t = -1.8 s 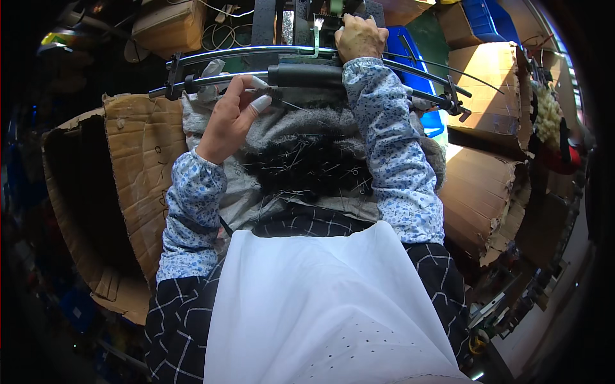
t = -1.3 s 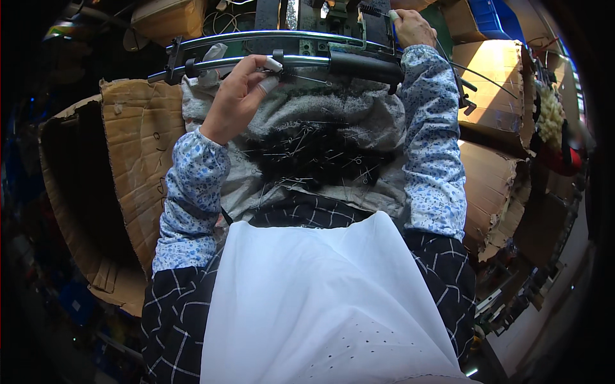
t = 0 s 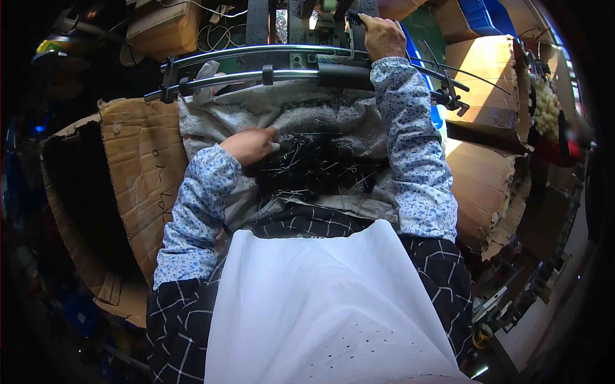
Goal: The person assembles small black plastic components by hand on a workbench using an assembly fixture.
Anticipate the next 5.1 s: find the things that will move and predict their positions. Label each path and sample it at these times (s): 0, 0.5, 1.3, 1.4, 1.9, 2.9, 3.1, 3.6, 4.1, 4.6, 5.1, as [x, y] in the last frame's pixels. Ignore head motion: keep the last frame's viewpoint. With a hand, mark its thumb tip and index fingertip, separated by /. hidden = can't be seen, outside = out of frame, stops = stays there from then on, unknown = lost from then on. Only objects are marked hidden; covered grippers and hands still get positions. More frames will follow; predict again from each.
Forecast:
sliding fixture carriage with black sleeve: [350, 77] [349, 76] [352, 75] [357, 74] [349, 75] [353, 76] [353, 77] [304, 73] [360, 76] [353, 73] [354, 76]
black bristle brush with wire handle: hidden [278, 147] [250, 104] [245, 96] [305, 85] [354, 18] [361, 20] [332, 13] [366, 19] hidden hidden
black bristle brush with wire handle: hidden hidden hidden hidden hidden hidden [336, 131] [288, 103] [284, 94] [322, 80] [363, 19]
left hand: [270, 147]/[273, 136] [275, 155]/[276, 138] [255, 108]/[257, 93] [252, 101]/[255, 87] [298, 95]/[297, 75] [324, 151]/[331, 144] [318, 142]/[332, 124] [280, 118]/[287, 88] [279, 91]/[274, 72] [316, 96]/[310, 67] [275, 108]/[266, 90]
right hand: [369, 23]/[362, 15] [366, 29]/[376, 19] [370, 28]/[375, 22] [380, 24]/[383, 18] [366, 56]/[359, 43] [365, 21]/[362, 14] [368, 30]/[376, 18] [337, 25]/[344, 19] [381, 24]/[384, 17] [348, 65]/[341, 64] [374, 24]/[367, 12]

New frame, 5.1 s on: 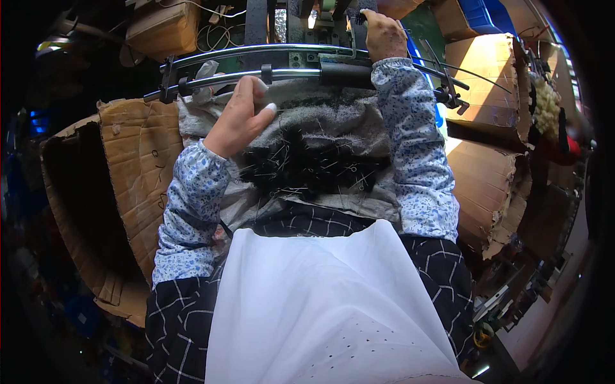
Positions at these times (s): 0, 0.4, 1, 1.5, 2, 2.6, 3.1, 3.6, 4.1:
sliding fixture carriage with black sleeve: [352, 75] [349, 75] [341, 75] [331, 74] [350, 75] [350, 75] [349, 75] [349, 76] [300, 73]
black bristle brush with wire handle: [359, 17] [353, 16] [349, 16] [340, 14] [371, 10] hidden hidden hidden hidden
black bristle brush with wire handle: hidden [266, 105] [266, 107] [279, 102] [285, 98] [353, 30] [350, 16] [354, 17] [326, 15]
left hand: [273, 107]/[263, 90] [275, 115]/[269, 99] [276, 119]/[277, 94] [267, 112]/[282, 87] [273, 112]/[286, 85] [307, 128]/[309, 99] [293, 160]/[301, 148] [284, 137]/[298, 109] [276, 127]/[291, 99]
right hand: [371, 22]/[363, 10] [361, 18]/[357, 9] [360, 29]/[365, 19] [351, 27]/[357, 20] [413, 20]/[408, 13] [360, 45]/[356, 30] [362, 21]/[357, 12] [362, 28]/[370, 14] [335, 26]/[339, 18]

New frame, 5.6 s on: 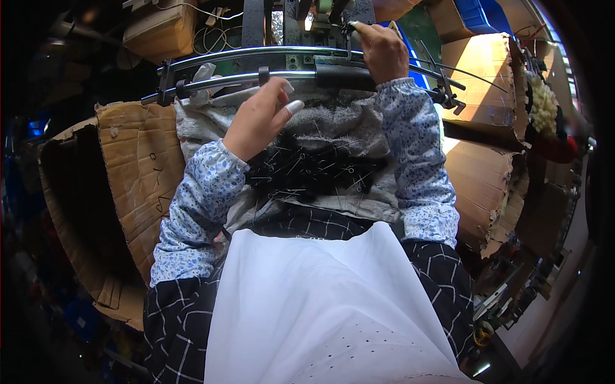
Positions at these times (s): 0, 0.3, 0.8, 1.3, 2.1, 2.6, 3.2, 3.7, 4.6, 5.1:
sliding fixture carriage with black sleeve: [350, 77] [348, 76] [346, 77] [297, 75] [352, 78] [349, 76] [347, 77] [329, 76] [343, 77] [343, 77]
black bristle brush with wire handle: [348, 30] [350, 19] [351, 18] [322, 15] hidden hidden hidden hidden hidden hidden
black bristle brush with wire handle: hidden hidden [284, 135] [260, 115] [305, 101] [354, 23] [348, 17] [340, 17] hidden hidden
black bristle brush with wire handle: hidden hidden hidden hidden hidden hidden [292, 136] [280, 103] [297, 107] [324, 45]
left hand: [292, 113]/[285, 96] [290, 153]/[291, 136] [280, 146]/[288, 123] [255, 128]/[266, 102] [294, 111]/[305, 87] [294, 138]/[304, 116] [287, 146]/[297, 128] [269, 117]/[285, 95] [279, 117]/[295, 93] [263, 120]/[269, 94]
right hand: [352, 38]/[349, 31] [361, 20]/[361, 14] [361, 30]/[368, 16] [329, 26]/[335, 21] [409, 27]/[411, 16] [360, 27]/[359, 17] [356, 22]/[354, 13] [349, 29]/[353, 17] [402, 18]/[404, 13] [341, 52]/[334, 38]

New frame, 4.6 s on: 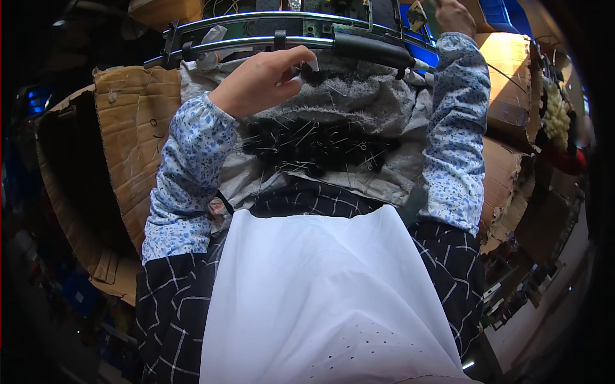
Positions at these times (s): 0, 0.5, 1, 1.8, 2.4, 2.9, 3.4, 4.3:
sliding fixture carriage with black sleeve: [370, 49] [370, 49] [366, 49] [325, 44] [369, 48] [366, 48] stops
black bristle brush with wire handle: [313, 76] [346, 16] outside outside outside hidden hidden hidden
black bristle brush with wire handle: hidden hidden [270, 134] [278, 92] [291, 72] [322, 62] outside outside
left hand: [292, 84]/[312, 61] [275, 87]/[283, 60] [263, 142]/[277, 126] [265, 106]/[278, 85] [276, 80]/[284, 59] [305, 71]/[313, 48] [259, 133]/[261, 114] [246, 109]/[247, 92]
right hand: [429, 1]/outside [363, 25]/[358, 10] outside outside [399, 1]/outside [328, 68]/[323, 56] [392, 0]/outside [380, 2]/outside

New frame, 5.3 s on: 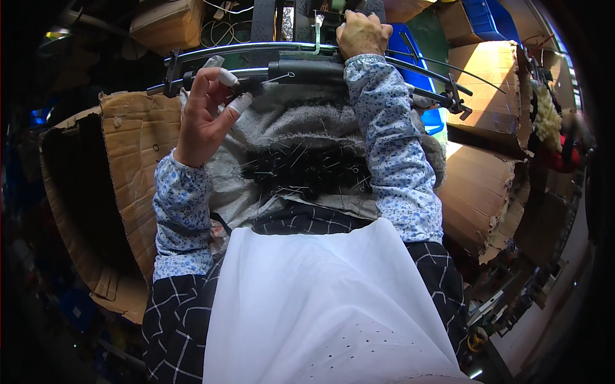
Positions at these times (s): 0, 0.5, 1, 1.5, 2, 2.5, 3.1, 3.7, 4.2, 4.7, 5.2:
sliding fixture carriage with black sleeve: [307, 72] [362, 71] [356, 74] [354, 75] [354, 74] [348, 76] [348, 74] [354, 73] [362, 77] [359, 77] [336, 74]
black bristle brush with wire handle: [333, 15] [373, 17] hidden hidden hidden hidden hidden hidden hidden hidden hidden
black bristle brush with wire handle: [248, 84] [263, 88] [303, 85] [360, 18] [357, 18] [359, 19] [360, 19] hidden hidden hidden hidden
black bristle brush with wire handle: hidden hidden hidden hidden [274, 165] [248, 119] [231, 108] [286, 100] [371, 22] [362, 18] [348, 17]
black bristle brush with wire handle: hidden hidden hidden hidden hidden hidden hidden [268, 108] [250, 107] [258, 113] [261, 104]
left hand: [243, 104]/[230, 77] [255, 102]/[253, 75] [298, 100]/[297, 76] [268, 170]/[270, 151] [273, 179]/[281, 152] [254, 131]/[254, 110] [245, 118]/[243, 98] [288, 117]/[296, 84] [265, 113]/[262, 99] [272, 117]/[271, 105] [271, 112]/[272, 95]
right hand: [343, 25]/[348, 17] [388, 21]/[387, 17] [316, 88]/[308, 73] [370, 20]/[368, 13] [366, 20]/[367, 13] [368, 29]/[376, 18] [369, 26]/[374, 18] [374, 54]/[370, 44] [378, 23]/[377, 17] [372, 20]/[370, 13] [358, 27]/[364, 17]

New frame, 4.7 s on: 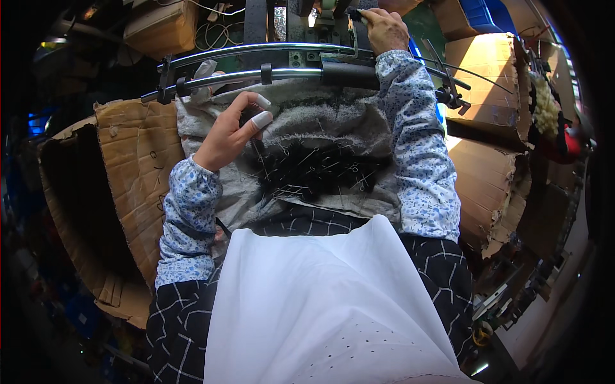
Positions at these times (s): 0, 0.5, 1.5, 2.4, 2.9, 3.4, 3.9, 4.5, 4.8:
sliding fixture carriage with black sleeve: [355, 75] [331, 73] [361, 76] [355, 73] [355, 75] [302, 73] [358, 72] [354, 74] [350, 74]
black bristle brush with wire handle: [356, 15] [341, 15] hidden hidden hidden hidden hidden hidden hidden
black bristle brush with wire handle: [254, 116] [256, 107] [288, 96] [358, 16] [361, 17] [327, 13] [364, 15] hidden hidden
black bristle brush with wire handle: hidden hidden hidden [242, 117] [246, 103] [233, 99] [261, 87] [285, 93] [357, 18]
left hand: [267, 119]/[266, 107] [266, 115]/[266, 97] [280, 100]/[275, 80] [245, 125]/[249, 105] [245, 118]/[252, 93] [240, 108]/[236, 77] [248, 97]/[242, 68] [268, 111]/[267, 73] [241, 149]/[259, 129]
right hand: [366, 17]/[363, 9] [352, 25]/[357, 14] [423, 23]/[425, 14] [369, 19]/[366, 12] [373, 27]/[377, 15] [336, 23]/[341, 14] [385, 16]/[385, 9] [300, 97]/[294, 86] [368, 22]/[365, 14]

